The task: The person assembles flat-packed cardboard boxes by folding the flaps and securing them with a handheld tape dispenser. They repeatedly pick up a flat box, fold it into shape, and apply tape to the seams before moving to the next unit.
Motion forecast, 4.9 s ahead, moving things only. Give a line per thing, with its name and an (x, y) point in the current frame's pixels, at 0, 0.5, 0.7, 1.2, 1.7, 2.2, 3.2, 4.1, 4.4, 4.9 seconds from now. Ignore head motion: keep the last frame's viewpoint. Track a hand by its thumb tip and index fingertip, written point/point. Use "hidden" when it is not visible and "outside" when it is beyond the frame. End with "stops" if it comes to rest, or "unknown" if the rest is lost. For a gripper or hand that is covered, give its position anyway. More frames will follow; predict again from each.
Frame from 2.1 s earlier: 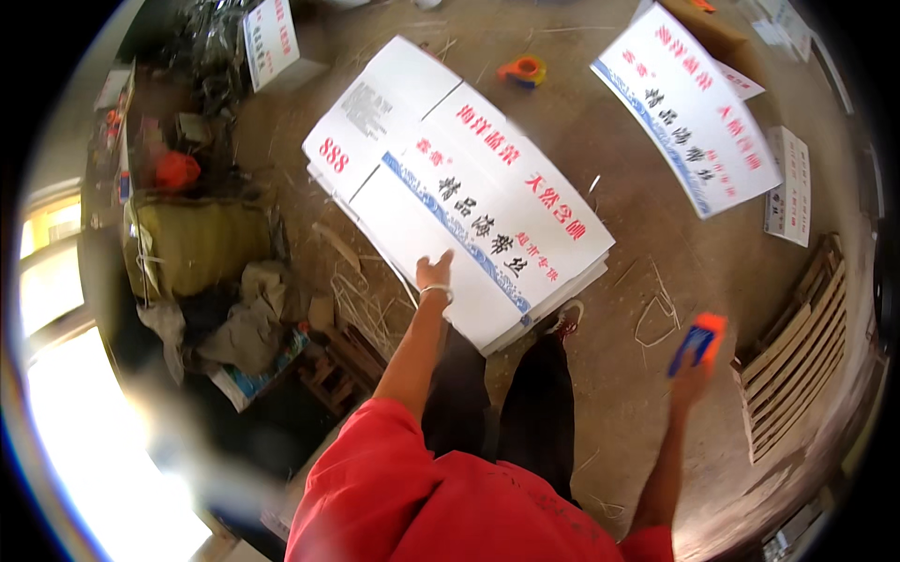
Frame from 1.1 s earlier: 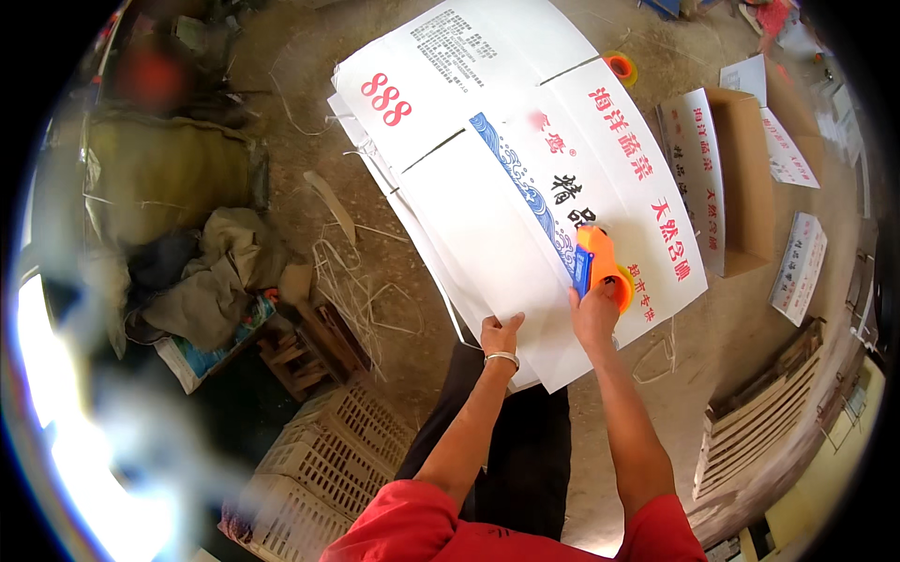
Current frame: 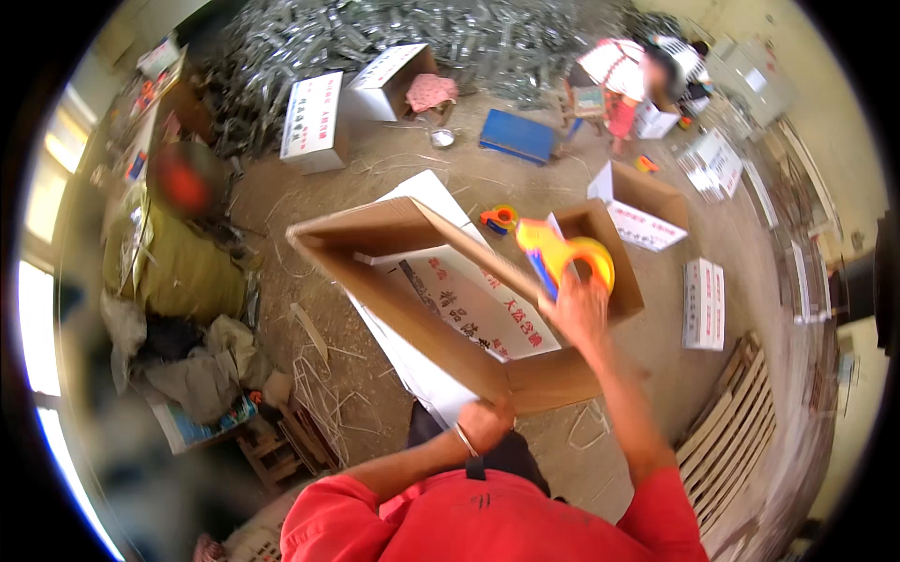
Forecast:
orange and blue tape dispenser: (565, 259) (535, 237) (551, 249) (614, 391) (538, 336) (556, 331) (506, 405) (514, 358) (515, 360) (427, 313)
white printed cardboard box: (450, 302) (464, 323) (462, 323) (469, 327) (464, 320) (472, 320) (467, 347) stops
left hand: (504, 416)/(507, 407) (361, 255)/(338, 217) (345, 260)/(332, 252) (374, 302)/(368, 271) (406, 365)/(401, 317) (447, 340)/(421, 315) (455, 326)/(455, 300) (460, 313)/(474, 330) (489, 332)/(499, 343) (347, 278)/(348, 285)
right hand: (544, 290)/(565, 275) (528, 263)/(534, 260) (537, 276)/(549, 271) (586, 398)/(603, 409) (523, 361)/(538, 359) (542, 365)/(554, 361) (500, 431)/(522, 422) (525, 378)/(524, 372) (527, 379)/(527, 374) (434, 321)/(442, 322)

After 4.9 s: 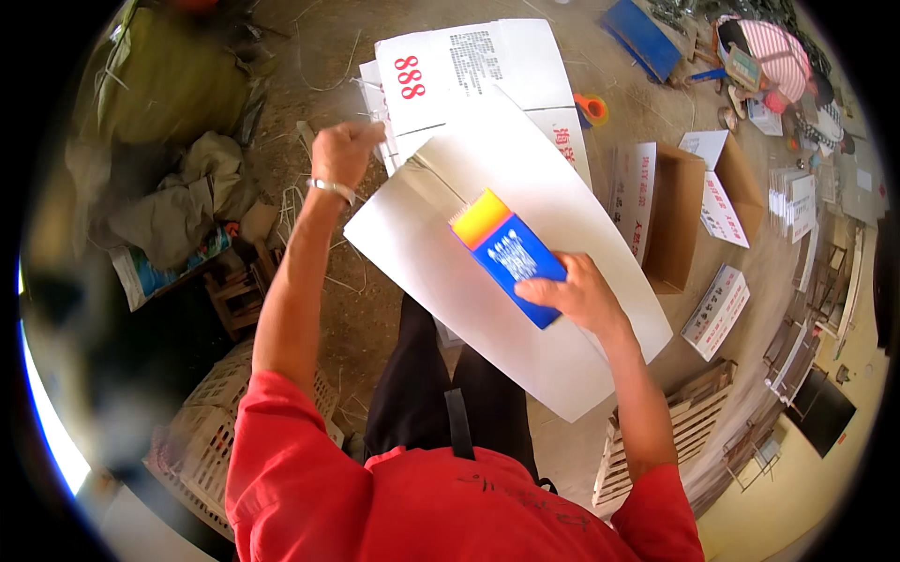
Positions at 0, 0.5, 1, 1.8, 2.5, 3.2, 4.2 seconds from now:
orange and blue tape dispenser: (509, 257) (493, 244) (626, 387) (612, 382) (593, 404) (650, 370) (457, 448)
white printed cardboard box: (509, 260) (507, 252) (519, 270) (509, 257) (491, 255) (687, 106) (687, 106)
left hand: (380, 130)/(379, 139) (412, 152)/(370, 123) (424, 144)/(384, 104) (616, 325)/(632, 288) (523, 136)/(480, 147) (664, 377)/(683, 353) (259, 538)/(250, 535)
right hand: (522, 287)/(523, 273) (501, 265)/(505, 261) (636, 414)/(633, 396) (590, 385)/(592, 393) (584, 396)/(571, 406) (654, 382)/(644, 376) (450, 474)/(459, 465)

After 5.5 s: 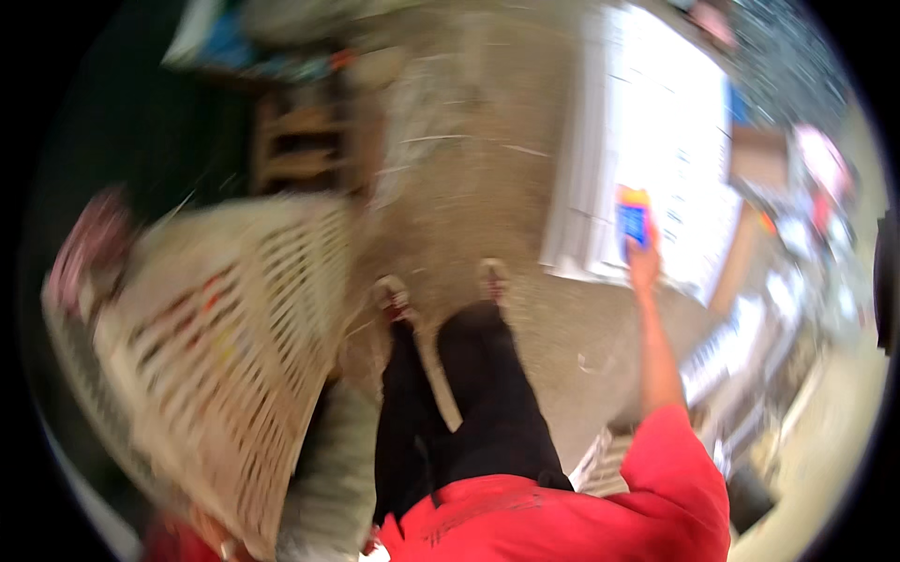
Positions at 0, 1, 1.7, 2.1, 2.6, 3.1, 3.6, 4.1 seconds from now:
cream tote bag: (182, 473) (182, 473) (212, 411) (208, 416) (182, 453) stops
golden-brown snack: hidden (174, 455) hidden hidden (175, 496) outside outside outside
left hand: (196, 459)/(199, 453) (204, 506)/(200, 502) (205, 503)/(202, 494) (203, 509)/(199, 498) (205, 511)/(200, 499) (210, 518)/(203, 505) stops
right hand: (628, 239)/(645, 231) (213, 522)/(190, 512) (207, 391)/(205, 389) (201, 399)/(196, 395) (182, 499)/(159, 485) outside unknown

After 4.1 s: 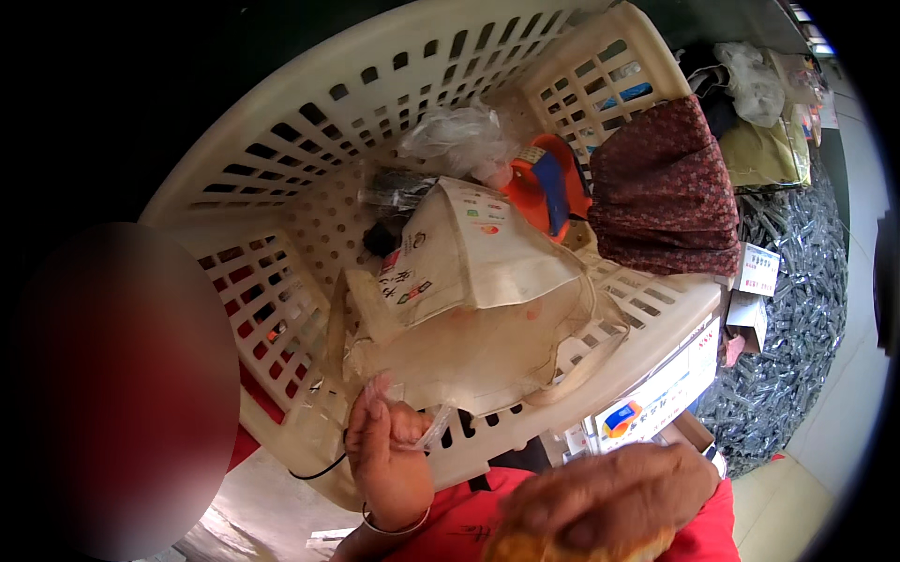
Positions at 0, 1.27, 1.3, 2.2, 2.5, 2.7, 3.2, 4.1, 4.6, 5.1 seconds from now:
orange and blue tape dispenser: (622, 419) (622, 419) (622, 419) (622, 419) (625, 414) (618, 405) (589, 502) outside outside outside
left hand: (371, 402)/(385, 372) (616, 507)/(620, 491) (614, 508)/(615, 496) (598, 458)/(592, 458) (566, 460)/(559, 456) (561, 478)/(555, 473) (585, 476)/(575, 472) (596, 505)/(592, 504) (581, 457)/(582, 442) (585, 479)/(585, 477)
right hand: (583, 551)/(549, 531) (517, 498)/(528, 488) (515, 501)/(526, 492) (601, 452)/(602, 451) (607, 413)/(613, 414) (602, 406)/(605, 405) (574, 503)/(578, 494) outside/(529, 560) outside outside

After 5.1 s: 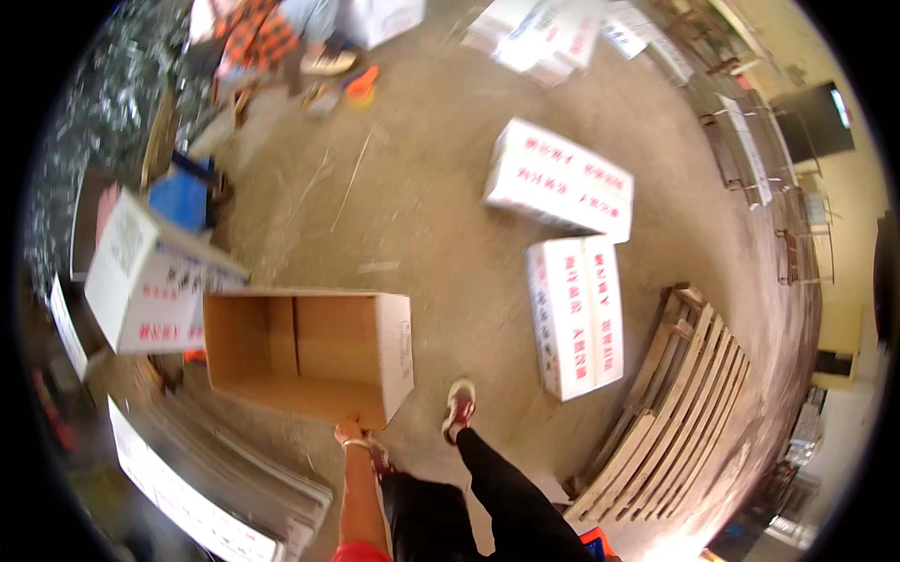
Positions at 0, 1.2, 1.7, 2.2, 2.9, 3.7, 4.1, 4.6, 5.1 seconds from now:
orange and blue tape dispenser: (596, 544) (599, 340) (614, 230) (634, 86) (673, 112) (761, 160) (780, 168) (790, 161) (788, 143)
white printed cardboard box: (307, 354) (327, 176) hidden hidden hidden hidden hidden hidden hidden
left hand: (355, 420)/(354, 417) (329, 156)/(336, 165) (384, 77)/(385, 82) outside outside (687, 63)/(686, 64) (732, 87)/(729, 89) (742, 92)/(739, 94) (740, 80)/(736, 82)
right hand: (581, 530)/(589, 532) (576, 357)/(582, 377) (588, 235)/(590, 269) (614, 91)/(624, 123) (656, 108)/(659, 136) (752, 162)/(748, 166) (774, 171)/(771, 176) (787, 163)/(786, 169) (785, 146)/(789, 151)

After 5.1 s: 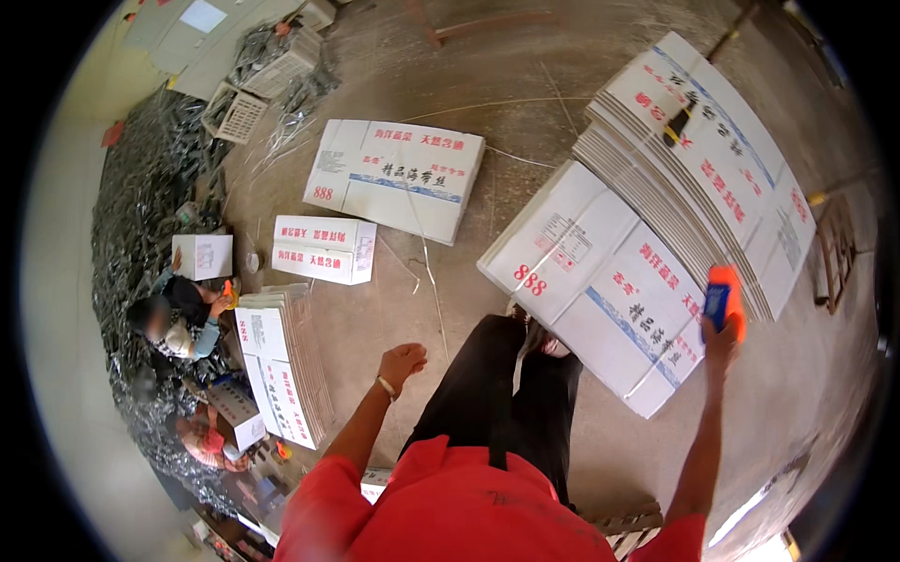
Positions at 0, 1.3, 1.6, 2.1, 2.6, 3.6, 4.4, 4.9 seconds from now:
orange and blue tape dispenser: (724, 302) (722, 171) stops
bundle of flat cardboard boxes: (397, 176) (397, 176) (397, 176) (405, 178) (400, 154) (397, 143) outside outside
white packing strap: (427, 267) (403, 219) (414, 239) (411, 241) (410, 195) (411, 117) stops
left hand: (420, 349)/(421, 347) (367, 232)/(385, 240) (395, 244)/(410, 241) (405, 230)/(418, 225) (383, 234)/(397, 231) (354, 213)/(373, 219) outside (438, 2)/(434, 13)
right hand: (708, 323)/(728, 319) (458, 142)/(476, 144) (457, 121)/(468, 123) (466, 118)/(474, 127) (452, 108)/(466, 119) (438, 95)/(441, 118) outside (647, 121)/(659, 130)

